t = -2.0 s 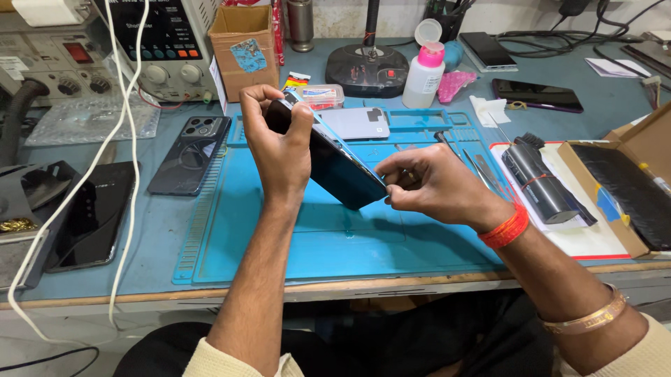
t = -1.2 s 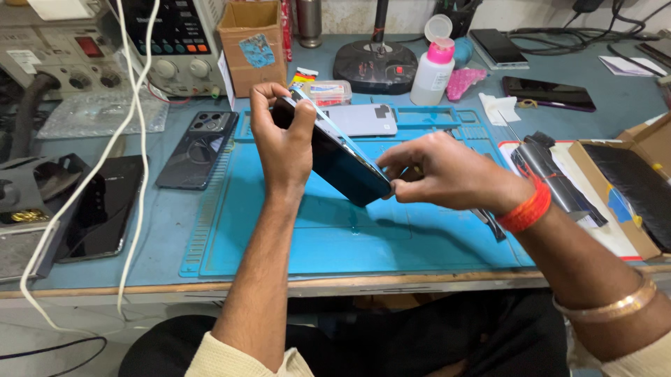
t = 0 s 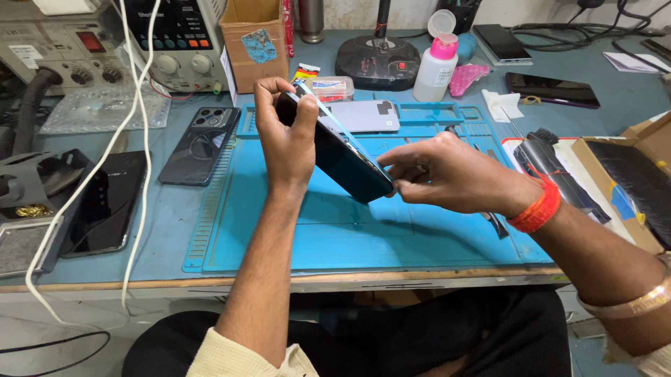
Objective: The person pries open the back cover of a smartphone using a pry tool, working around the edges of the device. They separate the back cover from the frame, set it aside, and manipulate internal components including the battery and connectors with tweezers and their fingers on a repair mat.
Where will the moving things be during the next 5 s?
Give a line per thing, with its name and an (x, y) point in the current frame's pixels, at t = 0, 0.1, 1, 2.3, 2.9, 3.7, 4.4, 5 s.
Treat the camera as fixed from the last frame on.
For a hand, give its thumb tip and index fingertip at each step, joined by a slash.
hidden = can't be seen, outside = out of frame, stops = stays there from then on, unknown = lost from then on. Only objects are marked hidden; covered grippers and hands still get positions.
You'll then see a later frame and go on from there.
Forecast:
smartphone with light blue frame and exposed back: (341, 148) (341, 148) (349, 170) (350, 168) (351, 168) (351, 168) (346, 163) (382, 160)
left hand: (312, 96)/(294, 93) (309, 93)/(292, 92) (284, 90)/(344, 88) (286, 84)/(348, 85) (287, 84)/(350, 85) (288, 86)/(350, 85) (281, 89)/(306, 60) (425, 155)/(365, 79)
right hand: (397, 187)/(375, 167) (399, 186)/(381, 166) (372, 242)/(378, 161) (392, 212)/(390, 164) (420, 177)/(412, 196) (428, 174)/(412, 191) (400, 203)/(401, 184) (408, 212)/(409, 153)

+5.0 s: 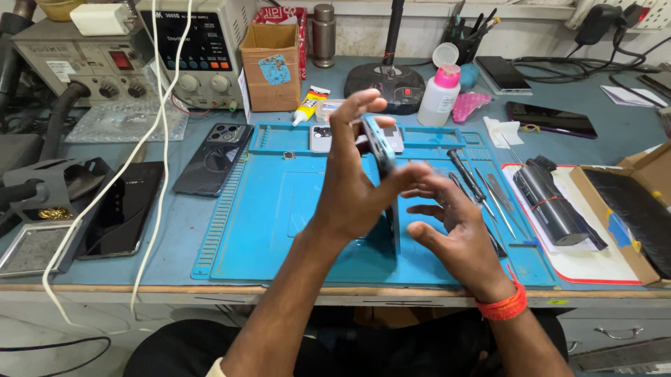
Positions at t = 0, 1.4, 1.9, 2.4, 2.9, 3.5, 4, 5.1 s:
smartphone with light blue frame and exposed back: (386, 178) (396, 187) (397, 186) (378, 175) (384, 173) stops
left hand: (427, 176)/(372, 103) (416, 209)/(385, 149) (412, 199)/(384, 144) (385, 141)/(351, 120) (392, 139)/(359, 117) (389, 136)/(365, 109) (385, 137)/(362, 99) (384, 138)/(359, 109)
right hand: (410, 230)/(412, 174) (402, 189)/(397, 123) (405, 180)/(403, 119) (408, 224)/(401, 206) (412, 225)/(405, 186) (417, 215)/(407, 180) stops

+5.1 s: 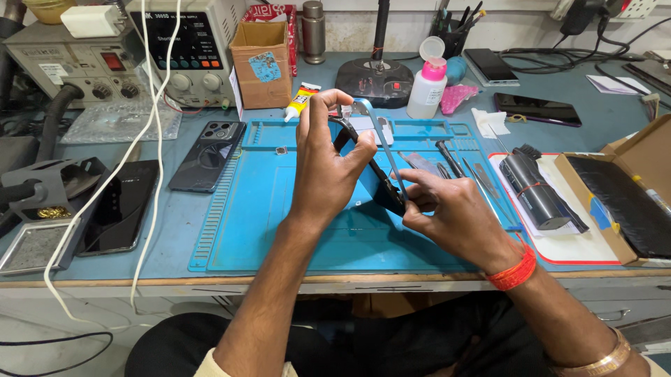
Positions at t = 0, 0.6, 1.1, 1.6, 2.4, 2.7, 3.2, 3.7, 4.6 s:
smartphone with light blue frame and exposed back: (377, 162) (340, 174) (345, 176) (347, 178) (344, 177) (345, 176) (348, 174) (363, 159) (391, 152)
left hand: (374, 132)/(348, 104) (262, 119)/(299, 108) (269, 109)/(311, 102) (274, 111)/(311, 99) (273, 110)/(307, 102) (280, 108)/(304, 101) (283, 112)/(300, 112) (360, 135)/(335, 110) (402, 152)/(392, 115)
right hand: (407, 208)/(398, 173) (372, 236)/(382, 210) (379, 205)/(379, 178) (341, 177)/(334, 162) (391, 194)/(393, 159) (403, 213)/(400, 177) (375, 242)/(385, 197) (392, 213)/(400, 197) (404, 182)/(400, 159)

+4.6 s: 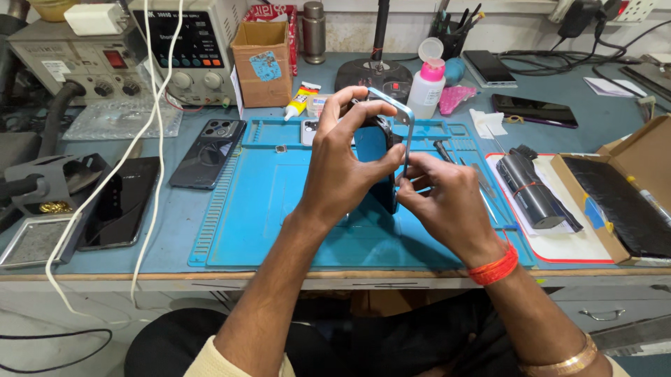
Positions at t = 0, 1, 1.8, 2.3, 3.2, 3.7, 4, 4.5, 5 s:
smartphone with light blue frame and exposed back: (389, 152) (374, 154) (369, 150) (369, 150) (377, 156) (331, 160) (330, 168) (359, 153) (365, 152)
left hand: (400, 152)/(391, 115) (376, 124)/(362, 95) (367, 118)/(353, 87) (366, 119)/(355, 88) (381, 147)/(363, 101) (294, 114)/(299, 96) (291, 121)/(325, 120) (319, 133)/(354, 142) (350, 127)/(324, 93)
right hand: (402, 181)/(398, 158) (388, 205)/(388, 175) (389, 202)/(387, 166) (390, 203)/(388, 167) (389, 196)/(413, 128) (378, 242)/(391, 156) (370, 219)/(375, 176) (381, 171)/(387, 151) (378, 162)/(385, 146)

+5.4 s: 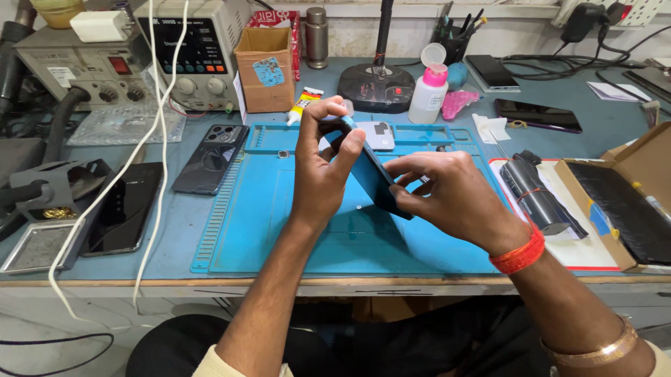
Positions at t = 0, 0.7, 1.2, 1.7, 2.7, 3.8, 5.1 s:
smartphone with light blue frame and exposed back: (372, 170) (376, 170) (372, 173) (372, 176) (386, 170) (386, 160) (364, 141)
left hand: (359, 135)/(343, 116) (372, 138)/(359, 121) (370, 137)/(360, 124) (367, 142)/(358, 129) (331, 135)/(368, 136) (393, 201)/(363, 111) (388, 165)/(320, 109)
right hand: (395, 190)/(383, 169) (398, 188)/(386, 156) (377, 158)/(368, 133) (378, 162)/(367, 134) (406, 221)/(408, 115) (391, 139)/(393, 90) (400, 200)/(393, 169)

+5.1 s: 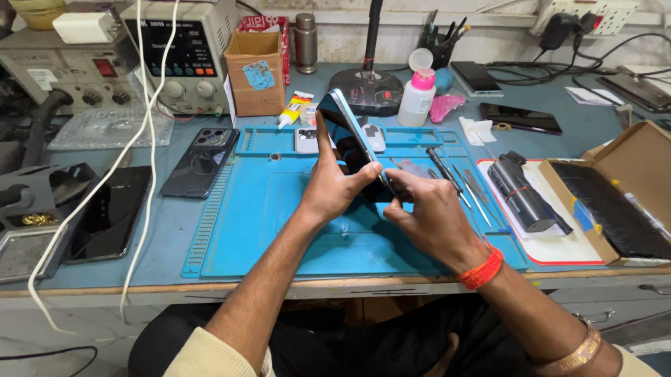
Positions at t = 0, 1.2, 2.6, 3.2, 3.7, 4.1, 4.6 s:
smartphone with light blue frame and exposed back: (354, 145) (347, 149) (337, 148) (337, 149) (344, 153) (348, 158) (348, 164)
long black pry tool: (458, 213) (458, 213) (458, 213) (458, 213) (458, 213) (470, 141) (500, 57)
left hand: (378, 168)/(310, 114) (367, 161)/(304, 119) (341, 148)/(340, 143) (352, 155)/(300, 124) (359, 160)/(304, 127) (364, 166)/(311, 131) (364, 169)/(308, 137)
right hand: (391, 202)/(384, 172) (391, 196)/(380, 165) (415, 168)/(405, 172) (430, 194)/(436, 186) (436, 194)/(455, 190) (480, 117)/(479, 128) (482, 49)/(486, 54)

